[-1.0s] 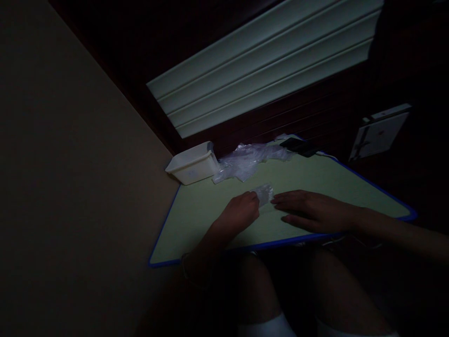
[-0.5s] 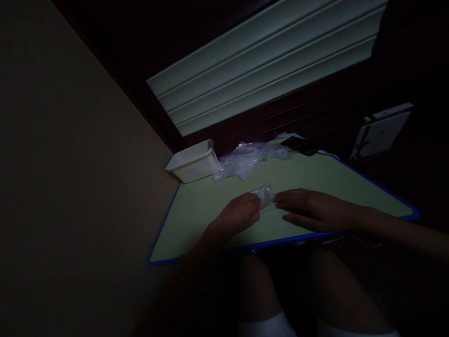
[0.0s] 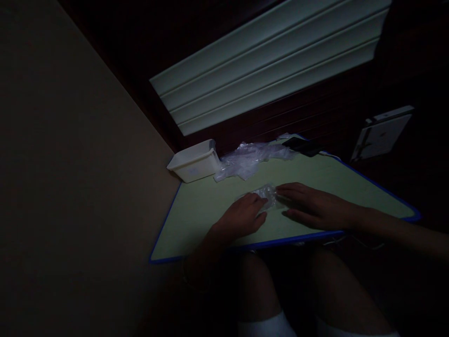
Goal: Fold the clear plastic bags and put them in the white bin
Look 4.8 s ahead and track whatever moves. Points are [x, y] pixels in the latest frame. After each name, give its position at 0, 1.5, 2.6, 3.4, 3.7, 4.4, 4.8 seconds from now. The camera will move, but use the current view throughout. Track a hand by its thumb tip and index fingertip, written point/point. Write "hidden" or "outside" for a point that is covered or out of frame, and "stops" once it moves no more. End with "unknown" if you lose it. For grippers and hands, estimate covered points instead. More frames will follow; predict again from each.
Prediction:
left hand: [266, 215]/[270, 202] [267, 215]/[276, 205] [274, 219]/[278, 195] [272, 225]/[279, 198] [273, 228]/[278, 199] [274, 233]/[281, 200] unknown
right hand: [291, 216]/[275, 196] [293, 216]/[281, 210] [293, 215]/[281, 211] [292, 215]/[278, 207] [287, 203]/[274, 188] [286, 196]/[274, 191] [287, 199]/[273, 191]

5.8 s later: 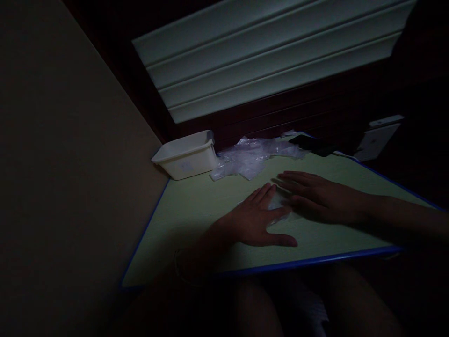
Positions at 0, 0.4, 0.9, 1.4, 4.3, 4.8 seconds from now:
small clear plastic bag: [276, 206] [275, 205] [270, 210] [265, 210] [275, 175] [275, 183]
left hand: [296, 249]/[295, 208] [296, 249]/[295, 205] [272, 249]/[263, 199] [247, 239]/[238, 198] [266, 173]/[265, 177] [266, 174]/[264, 178]

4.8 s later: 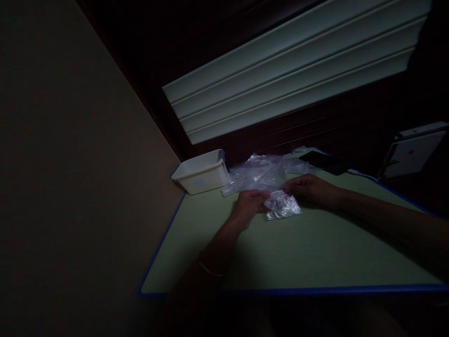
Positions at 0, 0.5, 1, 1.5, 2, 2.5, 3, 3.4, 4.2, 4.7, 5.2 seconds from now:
small clear plastic bag: [281, 203] [280, 202] [281, 202] [279, 201] [279, 201] [272, 194] [272, 196] [273, 203] [271, 207] [275, 206] [284, 208]
left hand: [273, 193]/[272, 197] [270, 193]/[268, 193] [261, 188]/[268, 192] [274, 194]/[270, 193] [274, 194]/[272, 192] [265, 186]/[265, 187] [269, 186]/[267, 184] [271, 189]/[271, 190] [271, 187]/[269, 191] [268, 187]/[272, 190] [277, 192]/[282, 196]
right hand: [283, 190]/[283, 198] [286, 189]/[284, 191] [291, 187]/[287, 190] [287, 189]/[280, 181] [283, 185]/[285, 192] [282, 193]/[284, 197] [281, 193]/[285, 203] [281, 198]/[286, 209] [280, 200]/[286, 211] [282, 196]/[287, 205] [282, 186]/[279, 195]

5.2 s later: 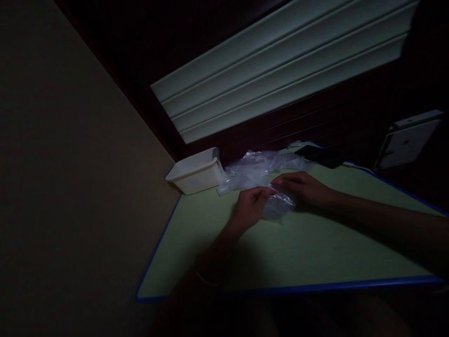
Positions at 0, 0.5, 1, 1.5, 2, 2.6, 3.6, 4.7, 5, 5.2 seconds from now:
small clear plastic bag: [278, 205] [284, 211] [285, 205] [285, 192] [281, 188] [278, 193] [271, 186] [276, 190] stops
left hand: [271, 189]/[277, 193] [278, 193]/[284, 195] [277, 194]/[283, 197] [274, 193]/[277, 197] [264, 184]/[268, 196] [277, 196]/[276, 200] [269, 189]/[271, 192] [273, 194]/[273, 197] [274, 197]/[273, 201] [271, 194]/[271, 198]
right hand: [275, 183]/[274, 191] [274, 186]/[278, 198] [275, 182]/[276, 190] [280, 171]/[279, 177] [281, 168]/[280, 176] [278, 175]/[275, 180] [283, 177]/[266, 172] [280, 177]/[274, 180] [278, 188]/[279, 194] [278, 184]/[283, 193]

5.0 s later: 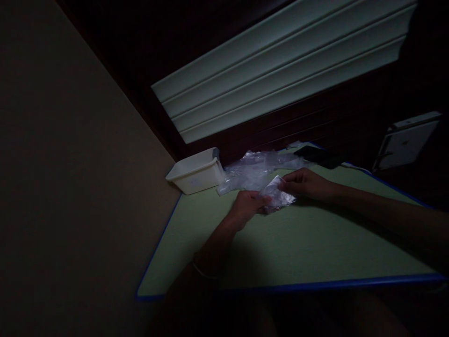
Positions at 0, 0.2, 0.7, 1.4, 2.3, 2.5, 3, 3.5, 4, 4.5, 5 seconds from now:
left hand: [274, 197]/[272, 200] [271, 194]/[271, 197] [267, 192]/[266, 196] [264, 190]/[264, 191] [265, 192]/[266, 189] [265, 192]/[265, 189] [265, 194]/[265, 190] [268, 189]/[274, 199] [274, 190]/[278, 197] [274, 188]/[280, 194] [259, 182]/[265, 186]
right hand: [278, 187]/[279, 194] [278, 184]/[283, 193] [279, 187]/[281, 194] [280, 183]/[280, 189] [285, 182]/[285, 184] [285, 182]/[285, 184] [287, 183]/[288, 186] [290, 186]/[289, 196] [284, 173]/[272, 161] [282, 186]/[264, 173] [286, 170]/[266, 176]

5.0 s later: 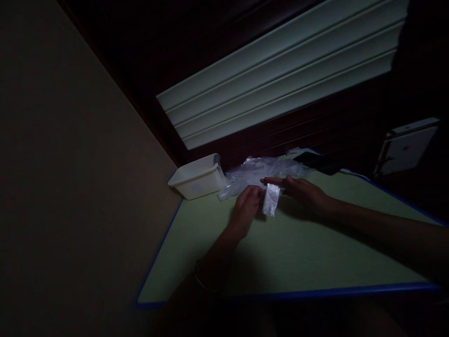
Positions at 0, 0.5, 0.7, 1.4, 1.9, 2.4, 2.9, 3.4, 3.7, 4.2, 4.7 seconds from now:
small clear plastic bag: [271, 199] [276, 214] [276, 214] [279, 200] [282, 192] [282, 192] [280, 198] [282, 194] [282, 186] stops
left hand: [258, 188]/[264, 192] [274, 195]/[283, 198] [274, 195]/[285, 199] [278, 200]/[292, 205] [279, 201]/[293, 208] [276, 201]/[289, 212] [276, 199]/[289, 201] [276, 199]/[292, 204] [278, 202]/[288, 212] [274, 201]/[275, 204] [275, 203]/[274, 206]
right hand: [284, 176]/[265, 182] [278, 185]/[263, 197] [278, 183]/[264, 194] [285, 174]/[274, 184] [288, 167]/[280, 177] [289, 165]/[281, 174] [284, 173]/[272, 181] [288, 167]/[283, 179] [292, 160]/[280, 168] [292, 162]/[276, 168] [291, 163]/[275, 169]

